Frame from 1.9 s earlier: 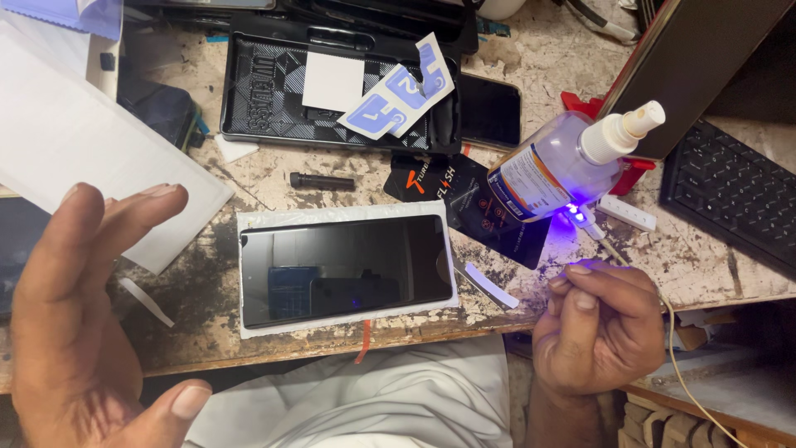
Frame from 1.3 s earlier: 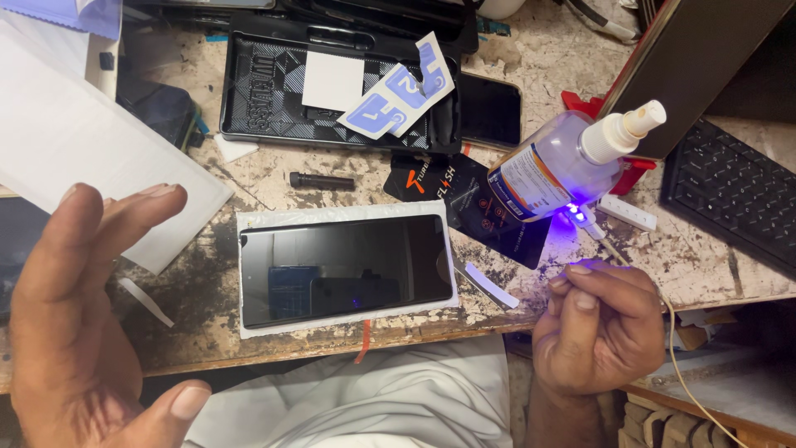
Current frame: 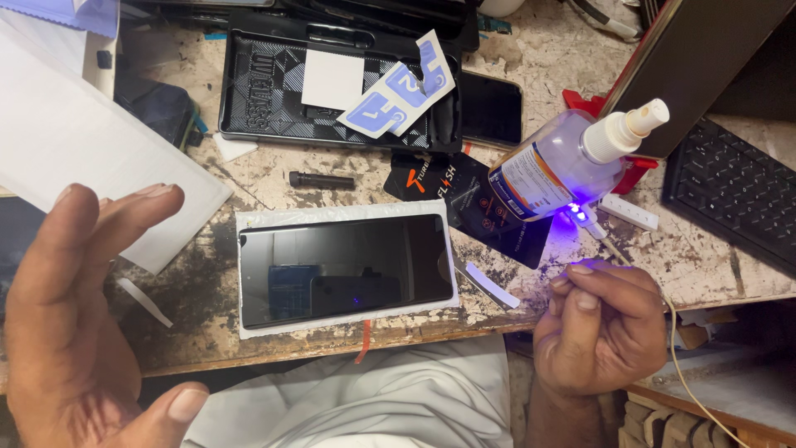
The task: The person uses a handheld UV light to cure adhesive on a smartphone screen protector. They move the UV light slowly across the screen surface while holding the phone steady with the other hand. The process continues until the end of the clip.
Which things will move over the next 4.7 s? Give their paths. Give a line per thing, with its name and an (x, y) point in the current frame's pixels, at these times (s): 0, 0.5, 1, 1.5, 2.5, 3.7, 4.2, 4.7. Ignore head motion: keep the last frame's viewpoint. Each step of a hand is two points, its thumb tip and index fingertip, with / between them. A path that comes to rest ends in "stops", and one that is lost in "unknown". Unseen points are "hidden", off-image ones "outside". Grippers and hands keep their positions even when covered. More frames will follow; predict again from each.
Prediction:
white UV lamp with cable: (572, 208) (572, 208) (572, 208) (572, 208) (575, 210) hidden (360, 435) (344, 365)
left hand: (230, 363)/(77, 206) (230, 370)/(78, 217) (235, 371)/(85, 218) (241, 366)/(85, 209) (221, 383)/(77, 201) (389, 445)/(402, 418) outside outside
right hand: (588, 287)/(583, 279) (587, 291)/(582, 286) (589, 293)/(584, 286) (591, 289)/(587, 282) (609, 254)/(624, 247) unknown

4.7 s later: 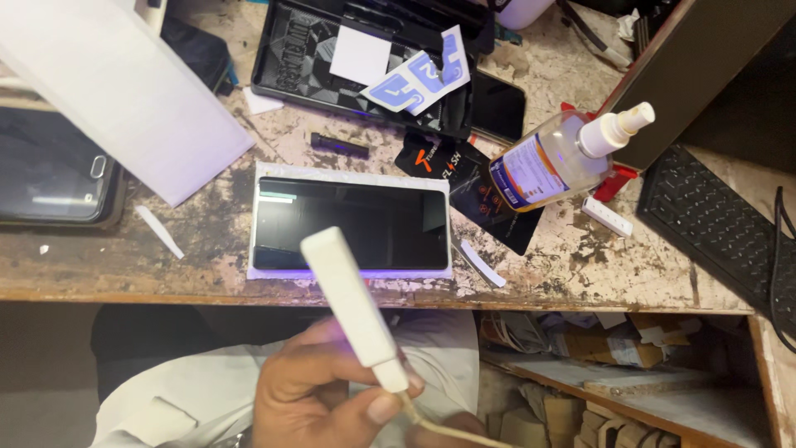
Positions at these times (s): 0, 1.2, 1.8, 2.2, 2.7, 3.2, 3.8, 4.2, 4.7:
white UV lamp with cable: (350, 299) (258, 358) (297, 369) (314, 375) (320, 376) (329, 373) (344, 349) (322, 327) (322, 320)
black smartphone on white foam pad: (352, 225) (352, 225) (352, 225) (352, 225) (353, 224) (387, 228) (419, 237) stops
left hand: (398, 397)/(396, 385) (334, 402)/(333, 377) (267, 314)/(197, 231) (267, 304)/(185, 192) (261, 295)/(194, 189) (304, 312)/(241, 190) (325, 317)/(278, 193) (238, 287)/(226, 262) (267, 313)/(251, 319)
right hand: outside/(390, 423) (404, 405)/(402, 387) (443, 416)/(440, 397) (458, 423)/(452, 405) (461, 423)/(457, 406) (466, 421)/(461, 405) (469, 419)/(463, 401) (435, 413)/(437, 393) (426, 407)/(432, 393)

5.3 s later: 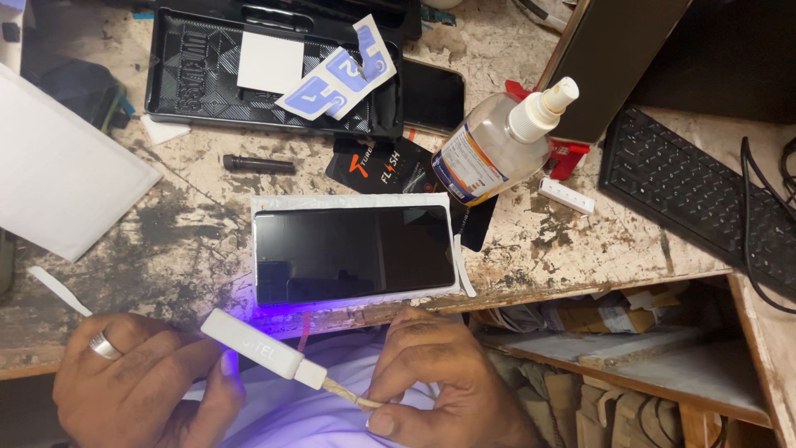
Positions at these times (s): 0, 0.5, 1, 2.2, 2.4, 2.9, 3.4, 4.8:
white UV lamp with cable: (254, 345) (262, 337) (262, 319) stops
right hand: (369, 425)/(380, 408) (368, 418)/(384, 400) (365, 405)/(377, 389) stops

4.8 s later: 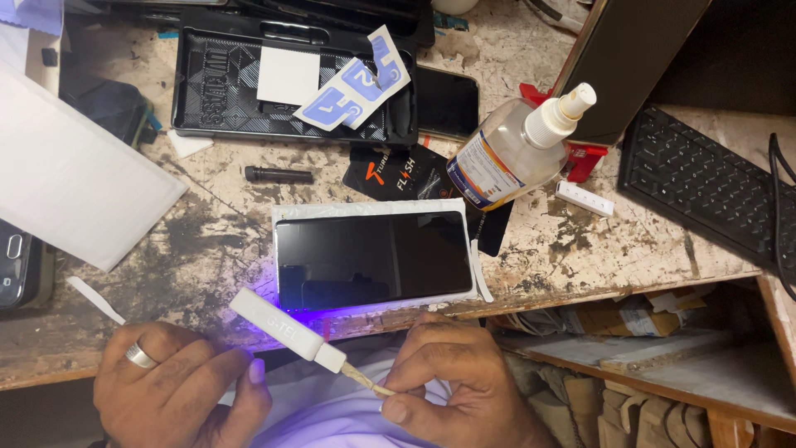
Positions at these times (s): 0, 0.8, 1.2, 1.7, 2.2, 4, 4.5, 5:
white UV lamp with cable: (279, 324) (278, 325) (277, 325) (278, 324) (280, 324) hidden hidden (315, 291)
left hand: (250, 358)/(241, 358) (250, 358)/(239, 360) (250, 358)/(239, 361) (250, 360)/(239, 359) (252, 361)/(240, 356) (267, 262)/(267, 271) (268, 272)/(264, 280) (280, 368)/(248, 367)

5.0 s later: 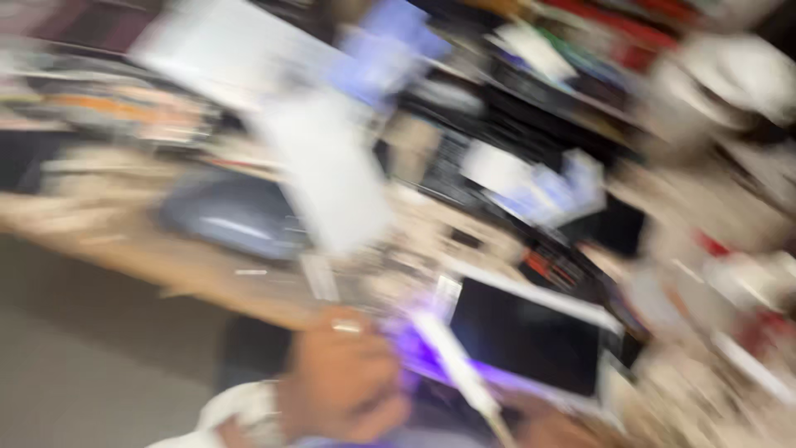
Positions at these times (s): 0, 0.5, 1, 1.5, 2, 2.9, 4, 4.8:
white UV lamp with cable: (442, 348) (431, 360) (449, 350) (443, 350) (444, 343) (456, 314) (479, 288) (505, 303)
left hand: (395, 402)/(374, 387) (381, 379)/(371, 376) (397, 382)/(389, 379) (397, 383)/(389, 379) (395, 382)/(387, 379) stops
right hand: (496, 447)/(511, 442) outside outside outside/(508, 445) outside/(509, 440) (519, 428)/(519, 422) (537, 390)/(544, 378) (559, 415)/(565, 406)

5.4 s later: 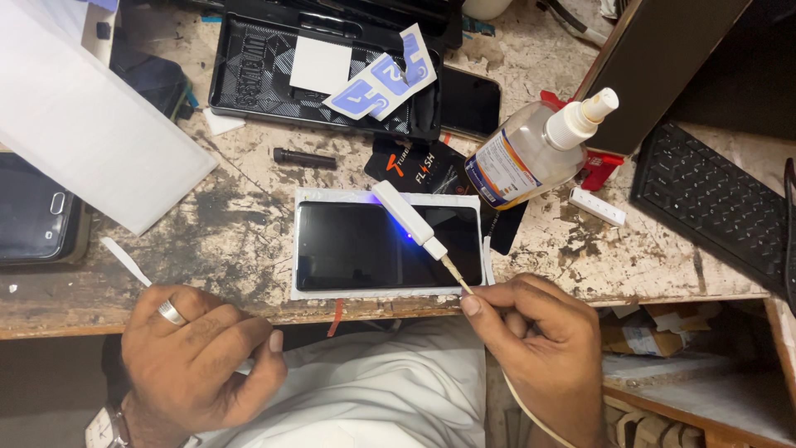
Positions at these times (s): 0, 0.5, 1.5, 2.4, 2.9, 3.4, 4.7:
white UV lamp with cable: (403, 213) (430, 215) (467, 217) (473, 230) (467, 243) (456, 256) (407, 267)
left hand: (273, 330)/(258, 338) (272, 329)/(257, 339) (270, 328)/(256, 338) (269, 325)/(255, 338) (267, 325)/(255, 335) (270, 325)/(255, 336) (480, 325)/(498, 312)
right hand: (469, 303)/(472, 294) (490, 306)/(495, 301) (516, 311)/(520, 306) (510, 328)/(514, 324) (506, 342)/(509, 332) (499, 354)/(502, 344) (522, 384)/(532, 381)

